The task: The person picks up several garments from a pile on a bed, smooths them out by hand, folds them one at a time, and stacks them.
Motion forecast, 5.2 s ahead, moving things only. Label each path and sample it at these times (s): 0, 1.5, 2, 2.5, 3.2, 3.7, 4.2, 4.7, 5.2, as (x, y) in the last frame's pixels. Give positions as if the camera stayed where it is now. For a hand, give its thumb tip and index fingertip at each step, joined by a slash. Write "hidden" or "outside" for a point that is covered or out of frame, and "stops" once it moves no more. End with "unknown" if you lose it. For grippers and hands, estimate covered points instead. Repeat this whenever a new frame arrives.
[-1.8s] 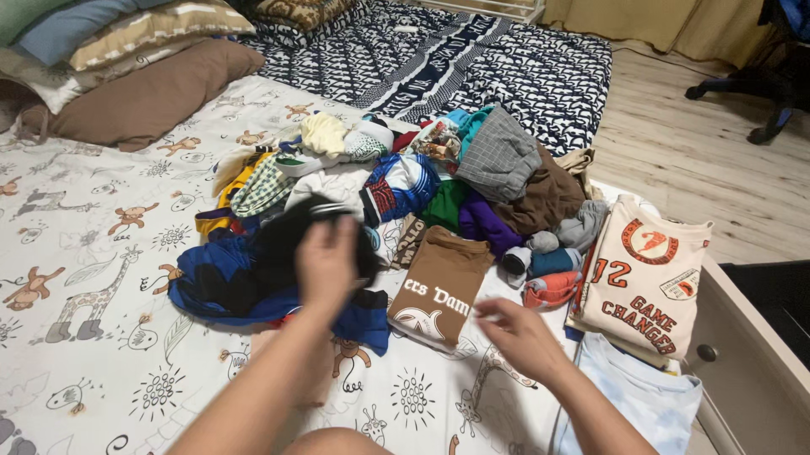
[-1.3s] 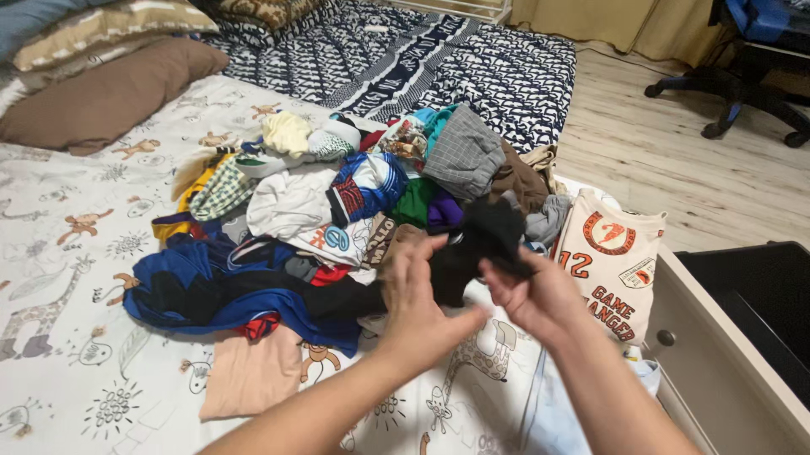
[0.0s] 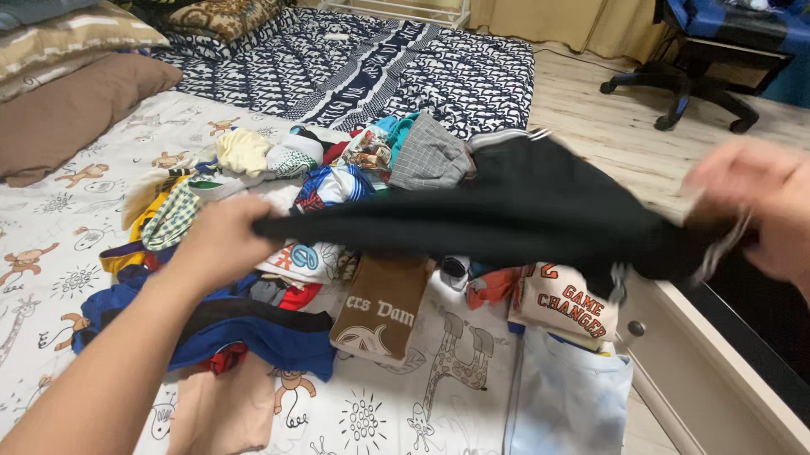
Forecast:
black polo shirt with white stripes: (519, 215) (432, 350) (432, 340) (435, 336) (423, 372) (418, 376) (510, 381) (508, 389) (501, 393)
left hand: (276, 248)/(280, 224) (301, 332)/(309, 312) (346, 277)/(362, 251) (311, 269)/(308, 262) (313, 322)/(298, 330) (302, 334)/(309, 313) (486, 357)/(486, 328) (500, 438)/(492, 359) (470, 408)/(440, 333)
right hand: (698, 186)/(689, 186) (561, 453)/(523, 411) (502, 279)/(528, 263) (566, 309)/(572, 286) (483, 400)/(471, 361) (478, 416)/(465, 378) (528, 360)/(511, 360) (537, 365)/(549, 342) (556, 377)/(574, 348)

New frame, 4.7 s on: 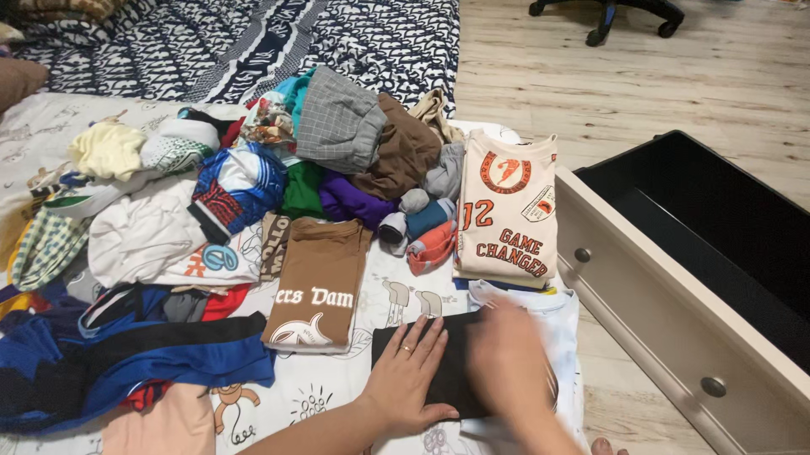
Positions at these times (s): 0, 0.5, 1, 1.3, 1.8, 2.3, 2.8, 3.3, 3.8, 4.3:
black polo shirt with white stripes: (456, 364) (452, 370) (465, 338) (492, 286) (508, 186) (504, 182) (501, 185) (509, 205) (488, 213) (488, 213)
blue Warriors jersey: (133, 360) (133, 360) (133, 360) (133, 360) (133, 360) (133, 360) (133, 360) (133, 360) (77, 384) (84, 390)
left hand: (457, 414)/(439, 334) (424, 389)/(382, 317) (453, 311)/(462, 299) (505, 365)/(525, 342) (532, 252)/(525, 253) (526, 249)/(549, 231) (532, 249)/(553, 233) (486, 301)/(503, 283) (132, 337)/(85, 349) (62, 356)/(78, 369)
right hand: (482, 332)/(492, 305) (509, 335)/(523, 301) (532, 302)/(486, 359) (508, 242)/(487, 247) (541, 142)/(527, 154) (527, 148)/(528, 152) (488, 179)/(489, 149) (488, 188)/(488, 150) (454, 260)/(458, 242) (466, 299)/(465, 284)

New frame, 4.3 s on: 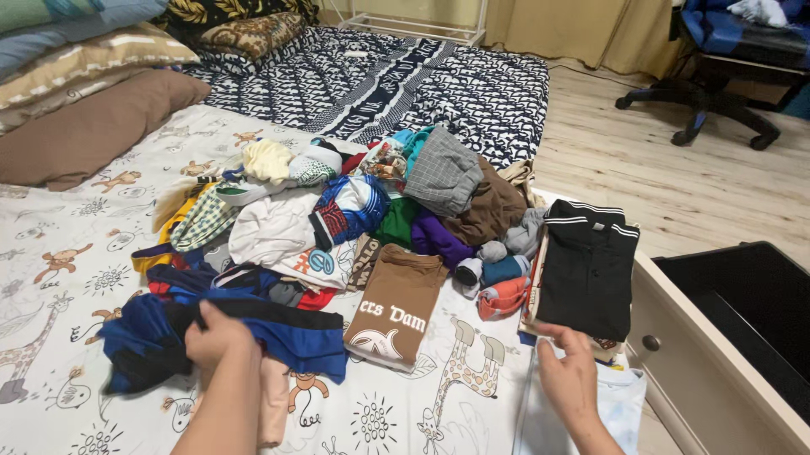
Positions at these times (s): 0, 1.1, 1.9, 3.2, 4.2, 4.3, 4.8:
blue Warriors jersey: (234, 329) (484, 353) (468, 303) (450, 309) (444, 358) (447, 355) (442, 361)
left hand: (206, 301)/(208, 316) (448, 275)/(468, 288) (307, 239)/(327, 221) (319, 281)/(323, 274) (331, 332)/(320, 322) (344, 310)/(335, 292) (360, 276)/(361, 265)
right hand: (543, 343)/(543, 329) (541, 300)/(595, 282) (650, 403)/(633, 379) (581, 359)/(580, 357) (576, 420)/(568, 382) (574, 389)/(565, 361) (572, 362)/(576, 342)

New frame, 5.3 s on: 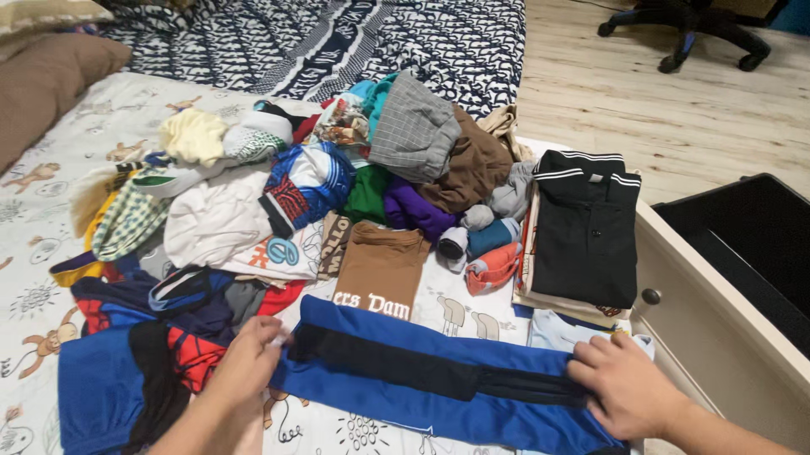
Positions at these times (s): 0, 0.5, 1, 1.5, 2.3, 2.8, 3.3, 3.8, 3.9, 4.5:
blue Warriors jersey: (437, 377) (425, 403) (436, 424) outside (554, 414) (535, 415) (535, 407) (314, 262) (304, 277) (316, 252)
left hand: (274, 343)/(284, 333) (285, 313)/(293, 336) (268, 338)/(278, 334) (323, 334)/(333, 326) (495, 428)/(476, 355) (472, 409)/(422, 344) (495, 405)/(507, 380) (373, 349)/(391, 312) (362, 353)/(381, 317) (384, 337)/(382, 304)
right hand: (591, 405)/(578, 377) (508, 391)/(524, 340) (507, 379)/(530, 336) (414, 374)/(439, 330) (581, 394)/(593, 374) (510, 387)/(530, 347) (605, 360)/(537, 405) (415, 220)/(393, 226) (393, 234)/(382, 240) (403, 236)/(423, 211)

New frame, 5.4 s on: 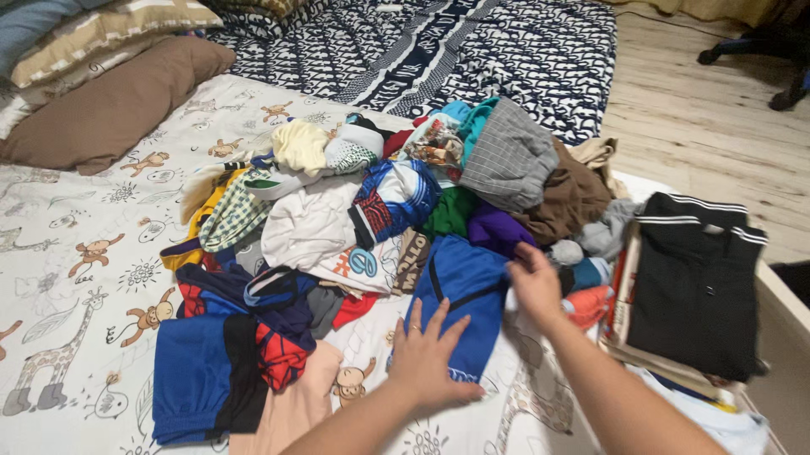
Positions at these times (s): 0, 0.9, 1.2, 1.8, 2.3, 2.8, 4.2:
blue Warriors jersey: (456, 303) (491, 448) stops
blue shorts with black side stripes: (209, 377) (206, 360) (434, 311) (599, 417) (575, 334) (666, 264) (596, 377)
left hand: (475, 397)/(462, 320) (192, 355)/(183, 339) (423, 266)/(399, 243) (564, 292)/(584, 286) (534, 165)/(523, 193) (535, 80)/(548, 87) (625, 269)/(605, 261)
right hand: (507, 266)/(516, 243) (560, 356)/(545, 350) (568, 342)/(553, 330) (610, 399)/(612, 299) (722, 287)/(747, 267) outside (717, 223)/(693, 249)

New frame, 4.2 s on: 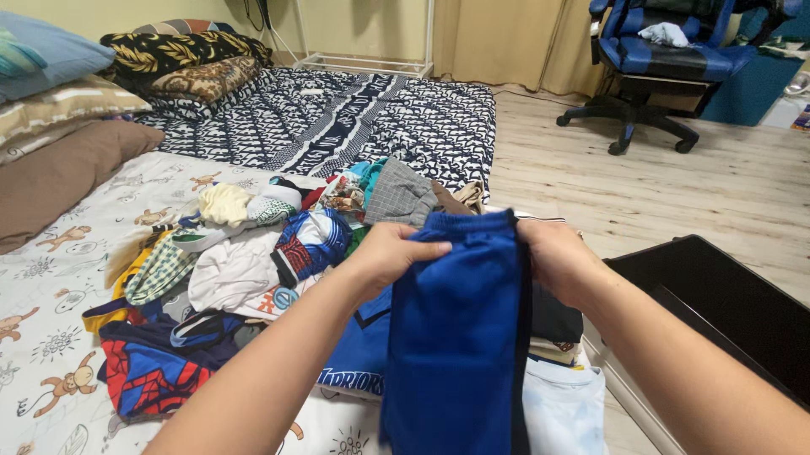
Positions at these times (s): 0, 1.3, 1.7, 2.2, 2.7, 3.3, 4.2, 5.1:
blue shorts with black side stripes: (458, 335) (461, 382) (463, 390) (443, 370) (434, 353) (115, 446) (189, 451) (189, 451)
peach garment: (237, 423) (237, 423) (237, 423) (237, 423) (237, 423) outside (217, 361) (479, 319)
left hand: (453, 248)/(449, 248) (434, 420)/(401, 372) (446, 396)/(455, 397) (409, 367)/(422, 350) (202, 442)/(205, 421) outside (210, 354)/(214, 326) (384, 278)/(413, 276)
right hand: (517, 218)/(510, 237) (503, 407)/(514, 370) (490, 399)/(523, 384) (482, 369)/(461, 375) (465, 344)/(449, 349) (204, 428)/(190, 425) (304, 353)/(285, 371) (577, 298)/(557, 298)

